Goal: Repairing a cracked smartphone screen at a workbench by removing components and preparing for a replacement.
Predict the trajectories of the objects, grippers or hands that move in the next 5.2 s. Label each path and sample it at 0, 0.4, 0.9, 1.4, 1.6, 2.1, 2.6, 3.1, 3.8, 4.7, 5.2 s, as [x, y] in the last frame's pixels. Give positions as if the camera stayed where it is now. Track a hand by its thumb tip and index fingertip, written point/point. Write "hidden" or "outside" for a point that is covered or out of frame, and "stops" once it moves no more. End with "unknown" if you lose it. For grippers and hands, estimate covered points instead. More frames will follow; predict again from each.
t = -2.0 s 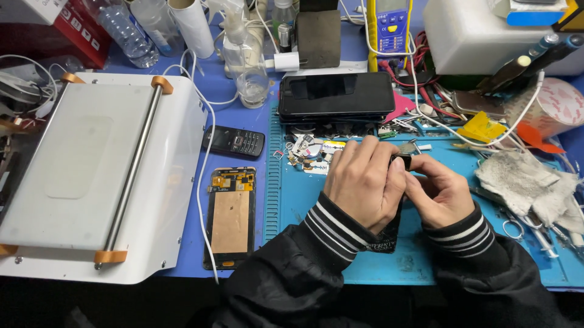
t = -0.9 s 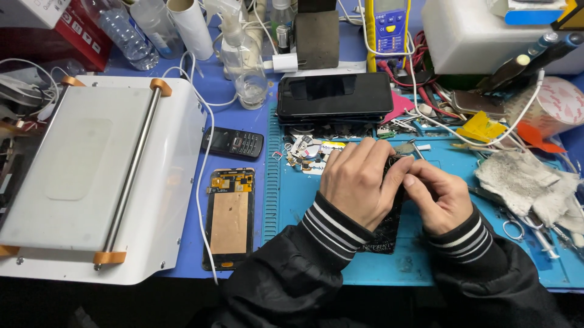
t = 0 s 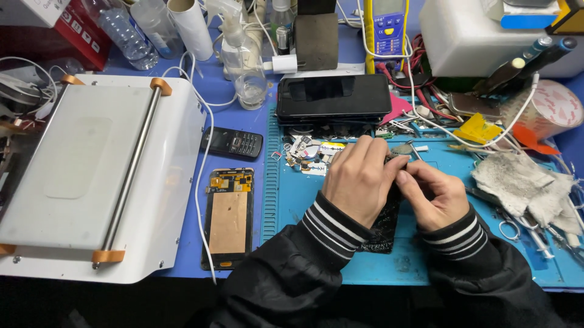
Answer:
left hand: [406, 157]/[386, 156] [402, 157]/[388, 151] [397, 157]/[382, 159] [403, 161]/[384, 161] [391, 155]/[387, 162] [398, 156]/[385, 161] [405, 164]/[385, 161] [398, 161]/[391, 158] [395, 160]/[389, 160] [384, 155]/[386, 160] [383, 156]/[386, 160]
right hand: [401, 173]/[394, 187] [404, 175]/[395, 187] [402, 174]/[395, 185] [400, 174]/[396, 188] [401, 175]/[395, 187] [402, 175]/[396, 186] [402, 176]/[396, 187] [402, 173]/[398, 189] [399, 165]/[392, 184] [395, 177]/[395, 174] [399, 174]/[398, 176]

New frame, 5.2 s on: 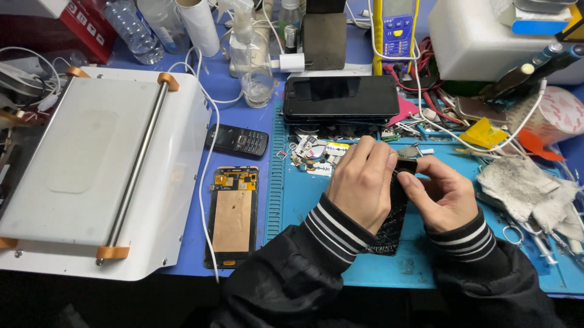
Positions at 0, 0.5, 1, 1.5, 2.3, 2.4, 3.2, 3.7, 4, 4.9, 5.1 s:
left hand: [392, 155]/[394, 160] [394, 156]/[393, 161] [393, 156]/[393, 160] [390, 154]/[392, 159] [414, 164]/[390, 160] [413, 164]/[389, 159] [396, 162]/[397, 160] [403, 160]/[394, 162] [404, 162]/[394, 162] [410, 162]/[391, 158] [408, 166]/[391, 156]

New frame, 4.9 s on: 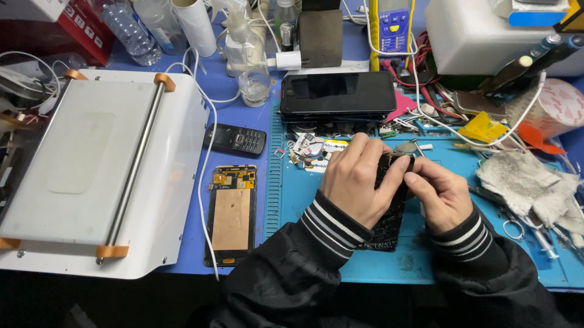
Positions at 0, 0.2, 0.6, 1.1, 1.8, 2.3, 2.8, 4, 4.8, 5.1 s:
left hand: [407, 159]/[388, 155] [405, 163]/[389, 153] [388, 158]/[395, 154] [407, 157]/[389, 155] [407, 161]/[382, 156] [384, 152]/[390, 155] [391, 155]/[388, 158] [406, 162]/[382, 153] stops
right hand: [409, 172]/[402, 184] [406, 171]/[400, 181] [408, 171]/[403, 182] [400, 176]/[396, 178] [399, 177]/[394, 179] [397, 178]/[394, 182] [396, 176]/[391, 177] [399, 176]/[392, 180] [400, 177]/[396, 182] [399, 178]/[395, 184]

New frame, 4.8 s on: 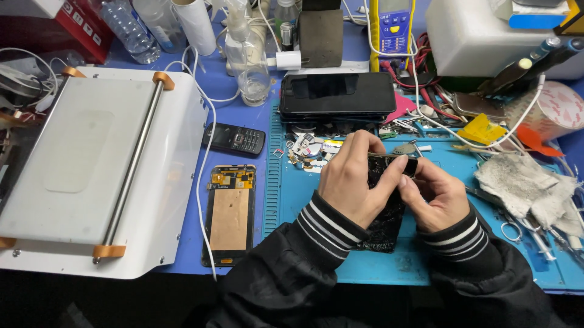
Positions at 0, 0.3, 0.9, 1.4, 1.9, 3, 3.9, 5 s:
left hand: [405, 161]/[381, 153] [408, 161]/[388, 151] [385, 154]/[387, 156] [400, 160]/[386, 156] [405, 161]/[388, 154] [384, 156]/[388, 153] [387, 157]/[387, 155] [412, 172]/[387, 155]
right hand: [401, 178]/[397, 182] [400, 179]/[395, 185] [397, 177]/[393, 183] [399, 178]/[394, 181] [400, 176]/[393, 180] [414, 166]/[397, 176] [407, 165]/[397, 175] [394, 177]/[391, 177]

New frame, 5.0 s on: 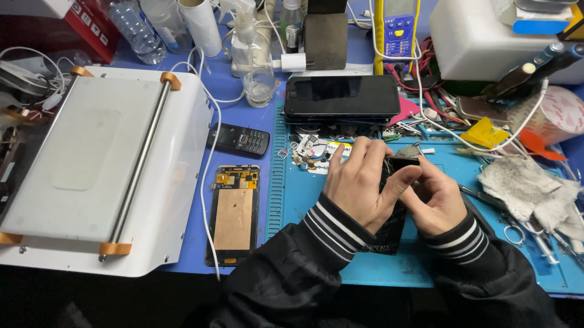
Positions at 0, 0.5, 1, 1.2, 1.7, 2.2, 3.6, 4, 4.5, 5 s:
left hand: [417, 174]/[390, 157] [416, 172]/[389, 157] [417, 174]/[389, 157] [412, 167]/[388, 159] [385, 166]/[391, 156] [398, 161]/[382, 156] [408, 169]/[376, 167] [383, 161]/[384, 162] [394, 161]/[383, 162] [401, 167]/[383, 162]
right hand: [398, 179]/[394, 179] [401, 177]/[397, 180] [404, 178]/[395, 179] [402, 187]/[394, 181] [401, 173]/[394, 180] [410, 178]/[398, 178] [415, 179]/[401, 169] [406, 168]/[397, 180] stops

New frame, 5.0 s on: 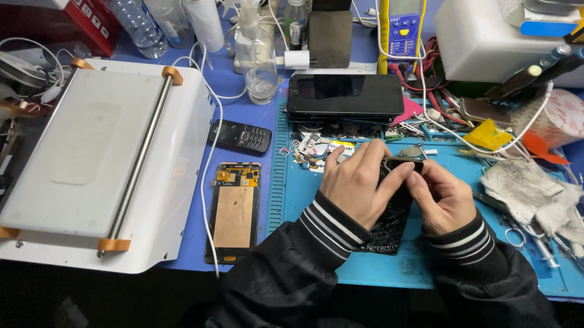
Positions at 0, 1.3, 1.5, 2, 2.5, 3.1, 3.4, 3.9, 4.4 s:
left hand: [407, 164]/[388, 160] [394, 161]/[391, 156] [408, 164]/[388, 158] [400, 162]/[390, 158] [386, 159]/[387, 161] [390, 158]/[386, 161] [385, 164]/[387, 160] [402, 165]/[387, 159] [387, 175]/[391, 160]
right hand: [408, 169]/[400, 181] [409, 170]/[402, 184] [409, 170]/[402, 183] [410, 169]/[403, 184] [408, 169]/[400, 182] [406, 170]/[399, 184] [410, 165]/[399, 182] [396, 179]/[388, 179] [397, 169]/[395, 184]

